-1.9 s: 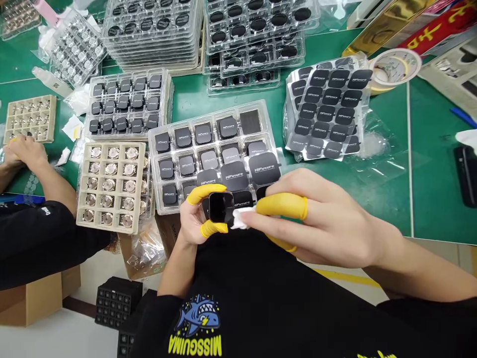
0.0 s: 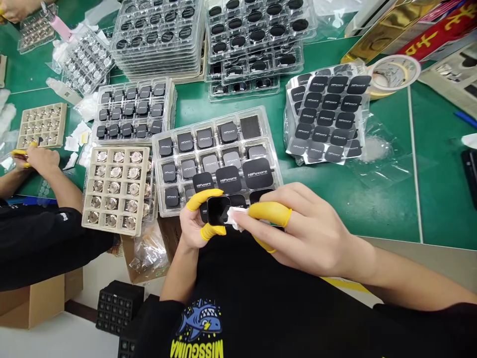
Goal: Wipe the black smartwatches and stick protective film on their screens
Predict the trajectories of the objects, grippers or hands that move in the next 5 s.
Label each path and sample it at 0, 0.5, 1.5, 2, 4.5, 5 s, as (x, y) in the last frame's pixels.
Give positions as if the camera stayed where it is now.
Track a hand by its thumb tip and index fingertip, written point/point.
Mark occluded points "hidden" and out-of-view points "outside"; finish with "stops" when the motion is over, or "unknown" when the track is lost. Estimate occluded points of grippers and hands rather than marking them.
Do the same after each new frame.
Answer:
black square smartwatch: (218, 211) (216, 210) (231, 221) (233, 226) (238, 220) (227, 222)
small white wiping cloth: (236, 216) (263, 192) (323, 195) (343, 197) stops
clear sheet of black screen films: (236, 189) (236, 194) (248, 200) (247, 199) (249, 210) (237, 201)
black protective film with white logo: (257, 173) (256, 172) (269, 186) (269, 188) (270, 197) (257, 184)
left hand: (224, 236)/(216, 193) (220, 235)/(215, 193) (237, 245)/(226, 204) (242, 247)/(233, 208) (254, 251)/(239, 209) (241, 242)/(226, 206)
right hand: (249, 219)/(233, 217) (273, 190)/(252, 182) (299, 197)/(308, 164) (270, 194)/(271, 175) (259, 202)/(255, 201) (275, 193)/(308, 147)

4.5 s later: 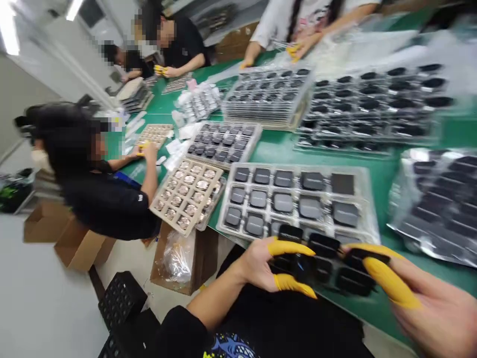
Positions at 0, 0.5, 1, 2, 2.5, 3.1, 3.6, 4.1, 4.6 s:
black square smartwatch: (302, 266) (296, 257) (298, 260) (302, 264) (304, 263) (307, 264) (299, 260) (297, 264) (317, 282)
clear sheet of black screen films: (324, 261) (313, 242) (318, 244) (322, 247) (316, 246) (318, 248) (320, 251) (327, 269) (328, 258)
black protective film with white logo: (361, 259) (348, 236) (349, 238) (354, 242) (352, 246) (351, 246) (341, 243) (346, 249) (345, 246)
left hand: (319, 310)/(306, 256) (309, 286)/(299, 242) (309, 283)/(298, 245) (312, 292)/(306, 247) (311, 289)/(307, 249) (310, 287)/(308, 250) (305, 289)/(299, 245) (302, 288)/(299, 246) (317, 299)/(337, 274)
right hand: (346, 254)/(336, 255) (378, 250)/(447, 214) (346, 240)/(378, 214) (347, 244)/(397, 228) (353, 244)/(374, 230) (362, 244)/(363, 248) (350, 243)/(348, 248) (356, 246)/(350, 250) (361, 244)/(347, 244)

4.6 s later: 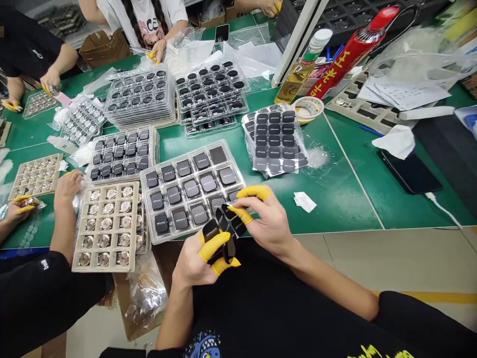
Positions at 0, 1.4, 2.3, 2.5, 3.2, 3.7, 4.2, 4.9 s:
black square smartwatch: (227, 249) (214, 254) (205, 239) (210, 238) (205, 232) stops
clear sheet of black screen films: (226, 225) (220, 234) (210, 220) (216, 220) (217, 234) (218, 234) stops
black protective film with white logo: (230, 210) (229, 216) (251, 229) (225, 242) (203, 235) stops
left hand: (235, 259)/(231, 236) (222, 268)/(211, 238) (213, 257)/(199, 224) (217, 263)/(205, 223) (212, 260)/(201, 217) (216, 259)/(200, 217) (211, 254)/(200, 217) (210, 255)/(200, 218)
right hand: (236, 202)/(231, 207) (235, 216)/(234, 220) (256, 225)/(262, 224) (227, 239)/(241, 236) (198, 232)/(211, 231) (199, 230)/(209, 229) (198, 231)/(209, 229) (195, 232)/(208, 230)

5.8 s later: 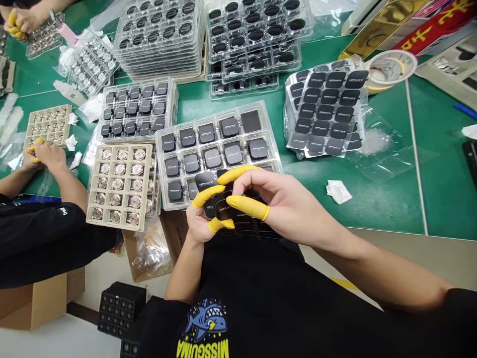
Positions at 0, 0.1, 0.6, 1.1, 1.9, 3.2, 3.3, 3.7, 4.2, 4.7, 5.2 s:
black square smartwatch: (223, 207) (223, 207) (223, 206) (223, 206) (223, 206) (223, 205) (223, 205) (228, 211) (228, 212) (248, 120) (250, 117)
clear sheet of black screen films: (240, 214) (240, 214) (240, 214) (240, 214) (239, 214) (238, 199) (239, 201) (235, 199) (228, 197) (219, 213) (215, 207)
black protective film with white logo: (225, 208) (225, 208) (226, 207) (226, 207) (226, 207) (223, 205) (224, 205) (228, 211) (228, 212) (248, 120) (250, 117)
left hand: (232, 229)/(218, 191) (232, 228)/(219, 190) (232, 226)/(218, 190) (232, 228)/(219, 190) (231, 228)/(219, 189) (228, 230)/(219, 189) (228, 232)/(220, 191) (234, 231)/(225, 196) (236, 233)/(228, 198) (209, 225)/(207, 206) (203, 217)/(200, 209)
right hand: (221, 204)/(234, 204) (225, 203)/(236, 204) (222, 203)/(235, 203) (225, 202)/(235, 203) (225, 203)/(235, 203) (225, 211)/(227, 195) (221, 216)/(226, 197) (223, 200)/(229, 206) (212, 216)/(230, 211) (244, 112)/(254, 114) (283, 110)/(284, 107)

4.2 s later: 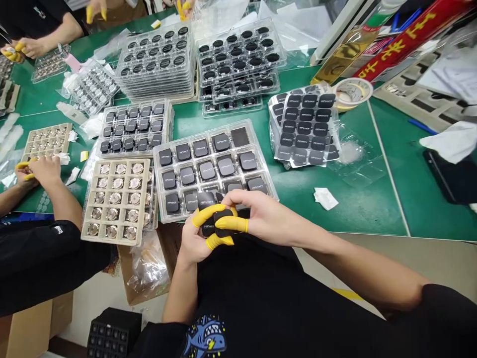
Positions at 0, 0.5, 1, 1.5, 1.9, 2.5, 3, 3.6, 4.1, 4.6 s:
black square smartwatch: (224, 222) (238, 137) (239, 134) (239, 134) (239, 134) (239, 134) (239, 134) (239, 134) (223, 144) (235, 137)
clear sheet of black screen films: (224, 207) (216, 223) (212, 217) (289, 216) (302, 202) (315, 197) (319, 192) (310, 195) (303, 197) (302, 197)
black protective film with white logo: (224, 222) (238, 137) (239, 134) (239, 134) (239, 134) (239, 134) (239, 134) (239, 134) (223, 144) (235, 137)
clear plastic tray of black smartwatches: (209, 170) (209, 170) (209, 170) (209, 170) (209, 170) (209, 170) (209, 170) (209, 170) (192, 177) (197, 173)
left hand: (233, 242)/(224, 208) (207, 235)/(204, 217) (201, 227)/(198, 219) (212, 195)/(205, 171) (243, 145)/(230, 130) (240, 146)/(232, 129) (243, 150)/(240, 139) (246, 153)/(239, 132) (150, 187)/(149, 185) (143, 183)/(140, 179)
right hand: (209, 226)/(226, 220) (234, 129)/(243, 131) (266, 129)/(267, 126) (301, 214)/(302, 213) (315, 208)/(307, 208) (325, 204)/(319, 202) (328, 192)/(319, 197) (327, 198)/(308, 202) (319, 195)/(304, 203) (323, 193)/(304, 204)

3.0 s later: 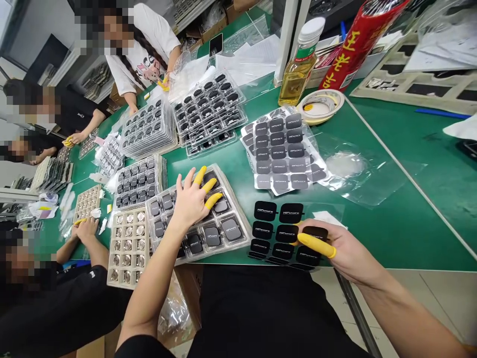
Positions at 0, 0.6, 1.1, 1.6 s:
clear sheet of black screen films: (286, 236) (284, 237) (278, 238) (276, 239)
left hand: (217, 194)/(216, 181) (217, 197)/(212, 177) (151, 235)/(152, 232) (135, 242)/(139, 233)

